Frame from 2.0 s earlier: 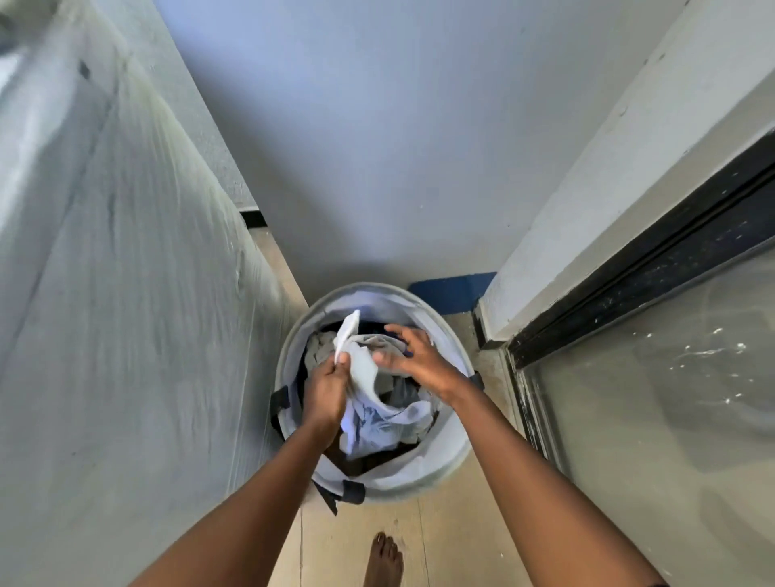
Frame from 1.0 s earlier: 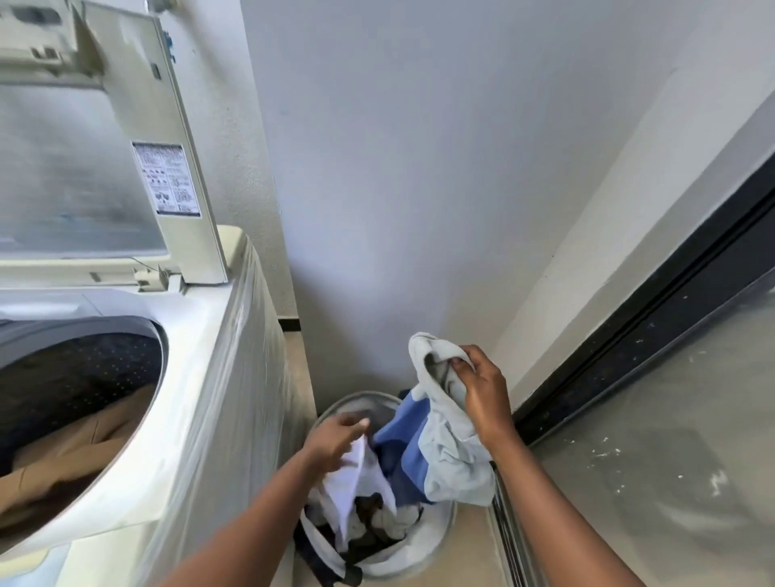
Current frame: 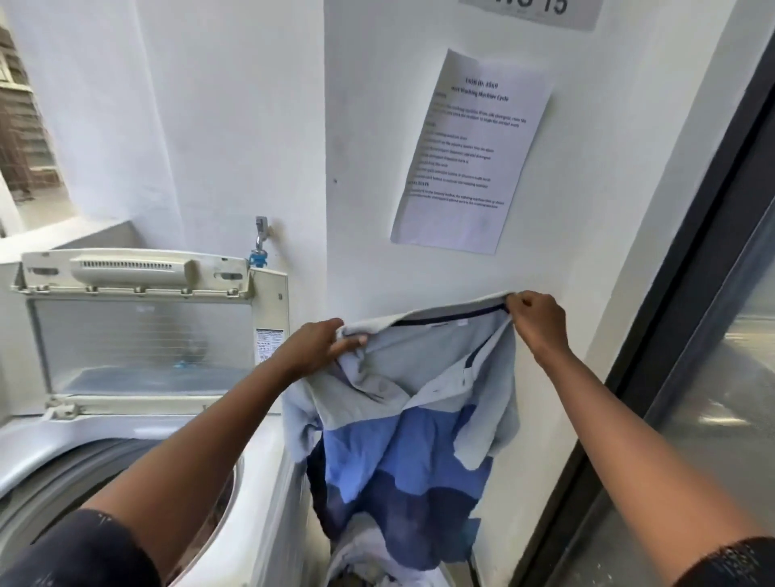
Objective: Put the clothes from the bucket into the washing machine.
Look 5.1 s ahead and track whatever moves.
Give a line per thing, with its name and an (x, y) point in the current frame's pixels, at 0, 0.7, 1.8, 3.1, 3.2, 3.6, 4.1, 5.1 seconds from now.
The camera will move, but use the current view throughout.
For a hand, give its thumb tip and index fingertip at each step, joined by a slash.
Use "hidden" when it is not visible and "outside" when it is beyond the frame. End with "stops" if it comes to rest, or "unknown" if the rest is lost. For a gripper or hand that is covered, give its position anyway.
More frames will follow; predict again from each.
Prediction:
grey and blue striped polo shirt: (406, 442) (347, 384) (91, 459) (169, 518) stops
white garment: outside outside outside outside outside outside outside (420, 437)
left hand: (372, 341)/(341, 344) (261, 203)/(251, 231) (50, 304)/(45, 308) (383, 547)/(384, 548) (372, 584)/outside outside (383, 585)/outside (407, 401)/(397, 366)
right hand: (513, 296)/(519, 317) (367, 240)/(377, 216) (59, 304)/(88, 298) (417, 557)/(420, 561) outside outside outside (431, 352)/(436, 353)

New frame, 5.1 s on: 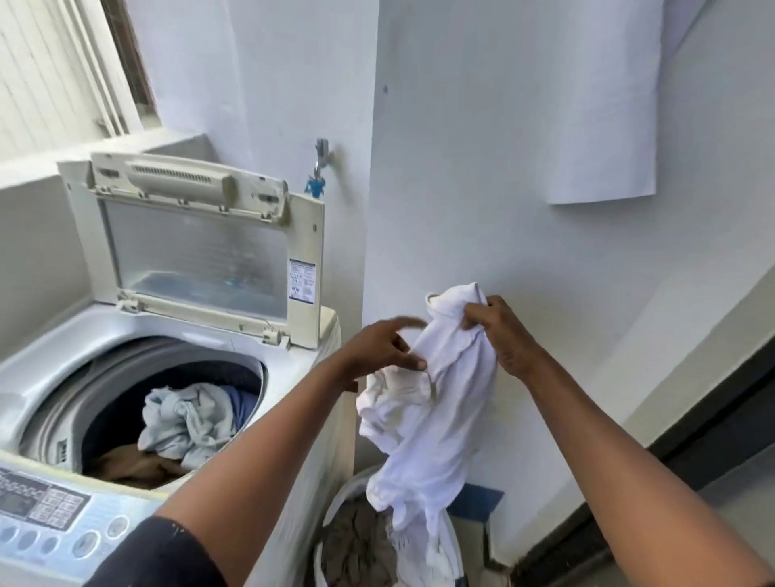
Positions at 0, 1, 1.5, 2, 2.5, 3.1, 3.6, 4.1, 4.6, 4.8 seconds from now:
white garment: (430, 411) (268, 291) (26, 282) (38, 290) (122, 398) (159, 428) stops
white long garment: (414, 547) (414, 547) (414, 547) (414, 547) (414, 547) (414, 547) (414, 547) (414, 547) (404, 552) (405, 532)
left hand: (425, 369)/(425, 327) (117, 185)/(146, 165) outside outside (123, 305)/(127, 311) (203, 369)/(224, 359) (398, 471)/(403, 456) (387, 557)/(385, 541) (397, 565)/(395, 543) (427, 531)/(414, 492)
right hand: (461, 319)/(467, 322) (316, 125)/(327, 174) (86, 134)/(139, 100) (61, 205)/(54, 200) (96, 317)/(108, 304) (230, 379)/(238, 370) (431, 488)/(433, 486) (429, 575)/(441, 550) (418, 549)/(406, 544) (422, 505)/(413, 501)

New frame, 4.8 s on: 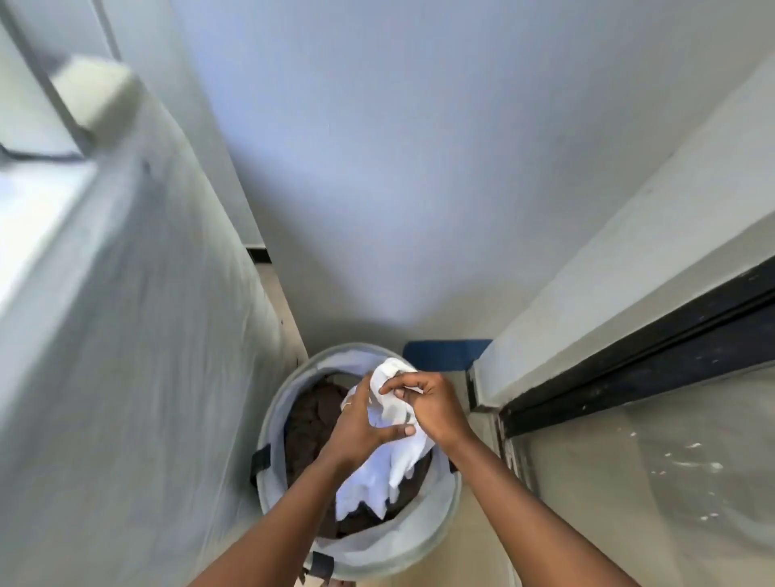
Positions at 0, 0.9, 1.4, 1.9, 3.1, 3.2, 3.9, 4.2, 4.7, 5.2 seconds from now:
white long garment: (381, 448) (535, 194) hidden hidden hidden hidden outside outside outside outside
left hand: (415, 430)/(386, 378) outside unknown

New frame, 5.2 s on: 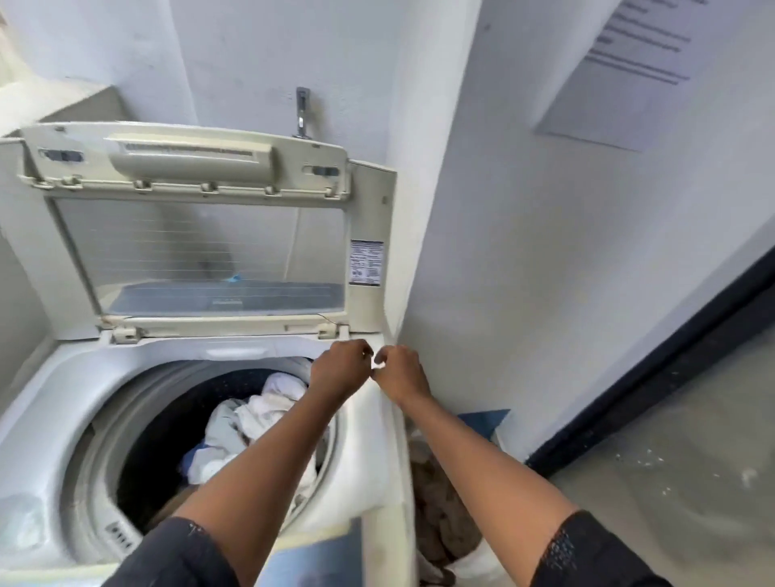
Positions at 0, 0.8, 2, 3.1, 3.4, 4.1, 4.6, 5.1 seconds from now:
large taupe sheet: (442, 514) (437, 499) (500, 474) (582, 418) (635, 405) (712, 441) outside (643, 363)
left hand: (364, 353)/(372, 352) (447, 504)/(440, 509) (510, 472)/(475, 435) (493, 304)/(491, 295) (504, 270)/(536, 270) (586, 159)/(561, 164) outside outside
right hand: (376, 370)/(375, 362) (482, 496)/(480, 496) (498, 412)/(512, 429) (584, 294)/(593, 293) (597, 219)/(596, 244) (593, 230)/(577, 224) outside (559, 342)/(545, 338)

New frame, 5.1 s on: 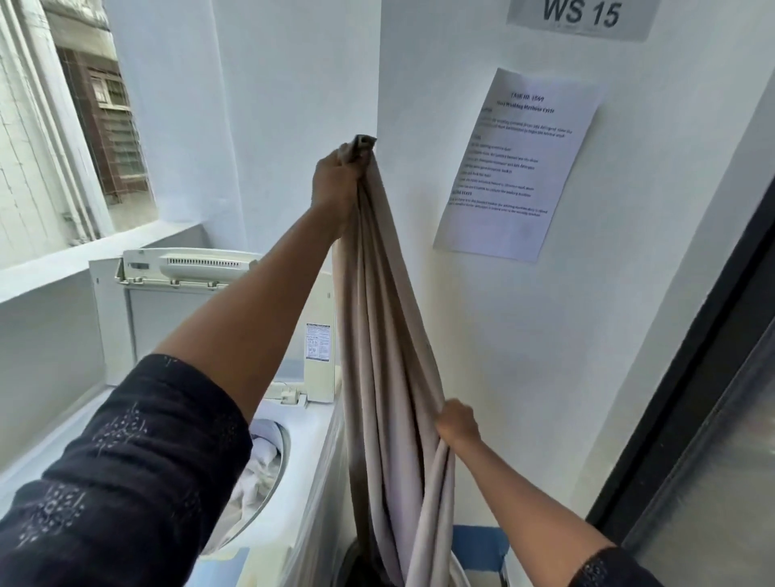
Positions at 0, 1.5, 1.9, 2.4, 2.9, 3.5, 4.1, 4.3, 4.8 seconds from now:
large taupe sheet: (394, 399) (418, 364) (421, 414) (399, 449) (444, 414) (461, 428) (459, 350) (455, 393) (426, 439)
left hand: (366, 159)/(372, 160) (330, 173)/(339, 164) (437, 206)/(428, 190) (445, 247)/(452, 261) (436, 379)/(416, 374) (473, 230)/(478, 237) (425, 388)/(417, 390) (413, 315)/(416, 321) (478, 272)/(490, 259)
right hand: (446, 413)/(445, 412) (570, 109)/(537, 107) (433, 299)/(429, 251) (411, 289)/(408, 262) (551, 193)/(530, 182) (441, 316)/(456, 310) (493, 163)/(507, 172) (547, 342)/(576, 324) (417, 383)/(433, 376)

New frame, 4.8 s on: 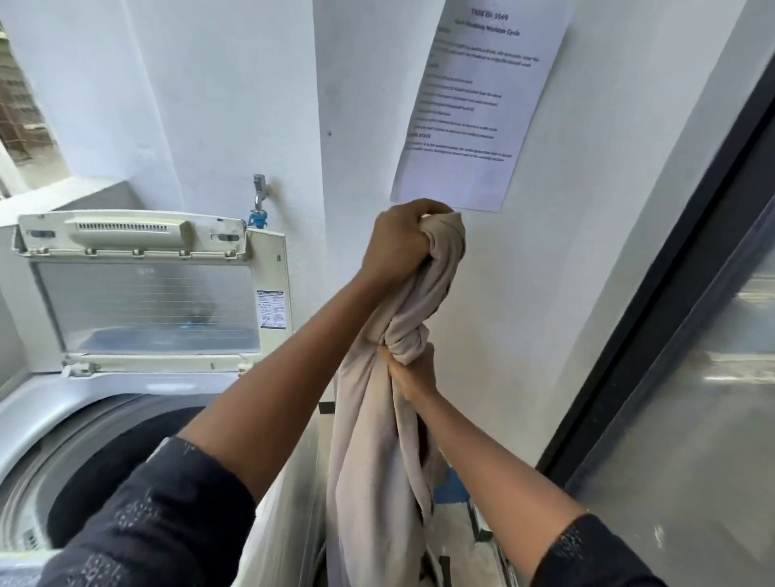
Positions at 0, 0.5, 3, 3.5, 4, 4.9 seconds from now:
large taupe sheet: (387, 405) (418, 288) (366, 332) (230, 382) (125, 420) (188, 449)
left hand: (436, 226)/(449, 209) (400, 442)/(352, 387) (369, 169)/(373, 168) unknown
right hand: (376, 348)/(394, 339) (453, 137)/(483, 138) (383, 275)/(383, 255) unknown

